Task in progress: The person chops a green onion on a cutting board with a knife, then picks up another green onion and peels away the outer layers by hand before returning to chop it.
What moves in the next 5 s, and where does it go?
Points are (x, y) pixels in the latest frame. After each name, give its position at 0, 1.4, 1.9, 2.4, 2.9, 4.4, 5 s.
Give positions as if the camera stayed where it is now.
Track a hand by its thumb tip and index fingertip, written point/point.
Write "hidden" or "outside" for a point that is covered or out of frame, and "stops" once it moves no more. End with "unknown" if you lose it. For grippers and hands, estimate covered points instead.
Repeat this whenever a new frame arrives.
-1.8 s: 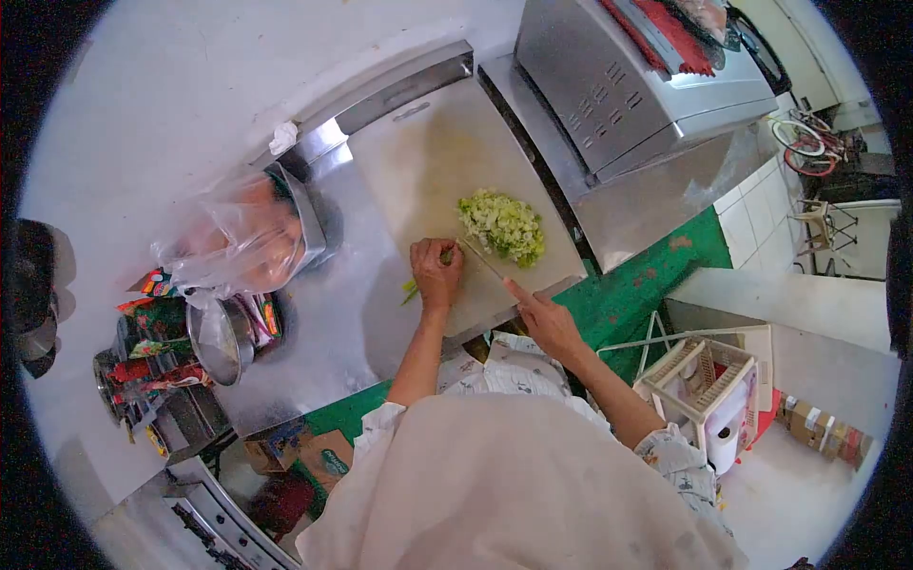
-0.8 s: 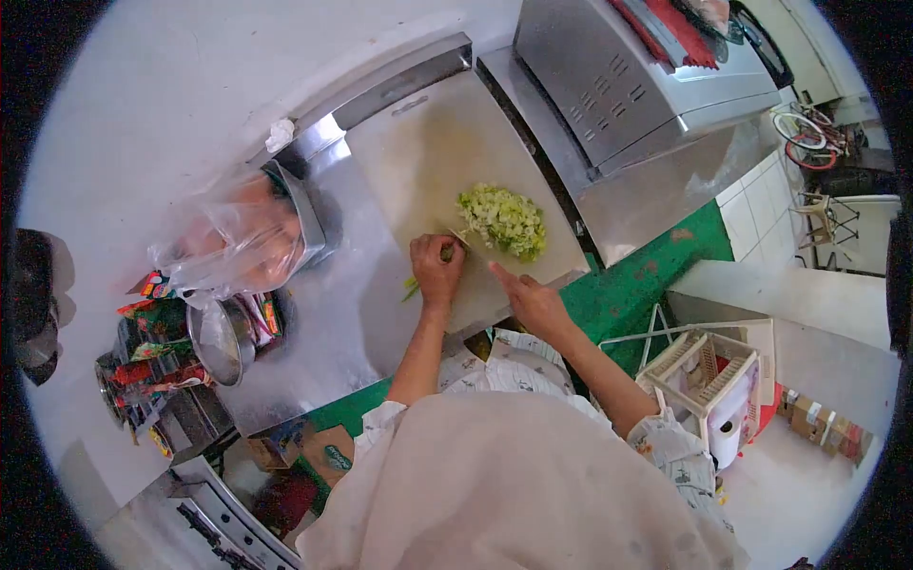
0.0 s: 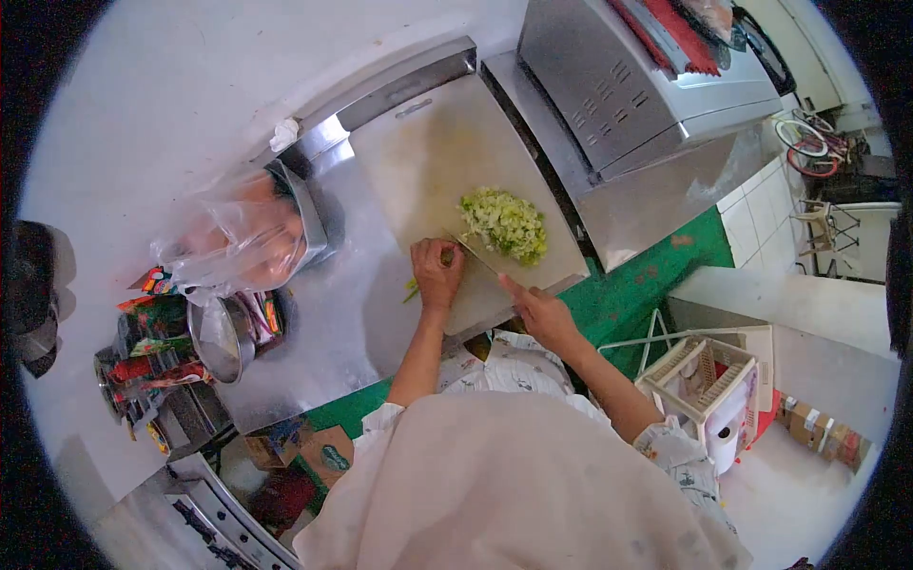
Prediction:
steel kitchen knife: (489, 266) (468, 257) (490, 263) (480, 254) (489, 265) (476, 258) (482, 263)

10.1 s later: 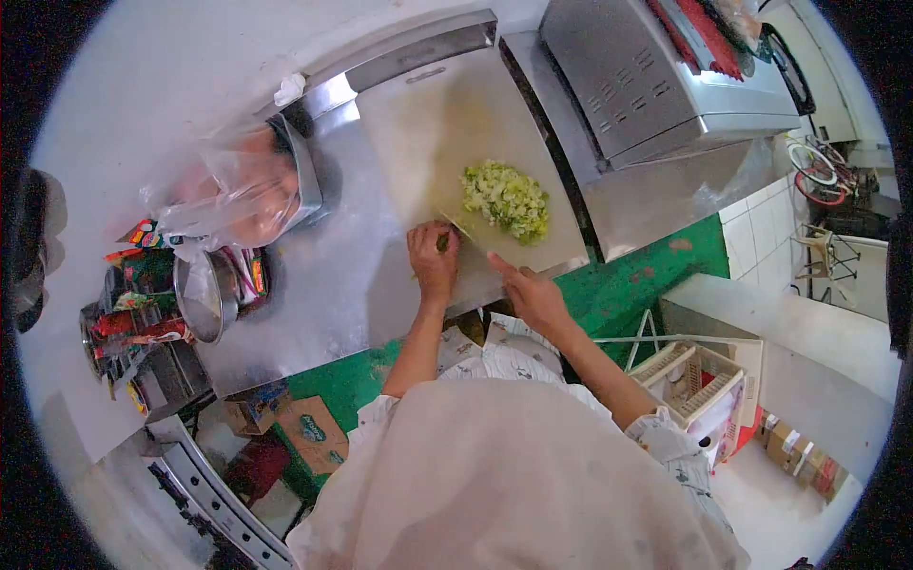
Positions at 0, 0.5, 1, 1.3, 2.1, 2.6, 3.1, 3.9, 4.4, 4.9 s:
steel kitchen knife: (476, 245) (487, 256) (491, 257) (486, 254) (474, 244) (481, 253) (486, 255) (491, 235) (510, 225) (527, 231)
left hand: (450, 229)/(445, 226) (448, 229)/(443, 227) (447, 231)/(442, 228) (447, 230)/(442, 229) (446, 232)/(442, 230) (444, 231)/(437, 226) (443, 233)/(437, 229) (445, 230)/(440, 226) (469, 244)/(479, 211) (472, 215)/(504, 188)
right hand: (508, 285)/(494, 251) (515, 292)/(503, 259) (520, 293)/(510, 263) (517, 293)/(502, 263) (510, 280)/(493, 251) (514, 291)/(500, 258) (517, 290)/(504, 258) (517, 277)/(507, 243) (532, 274)/(535, 236) (549, 280)/(557, 240)

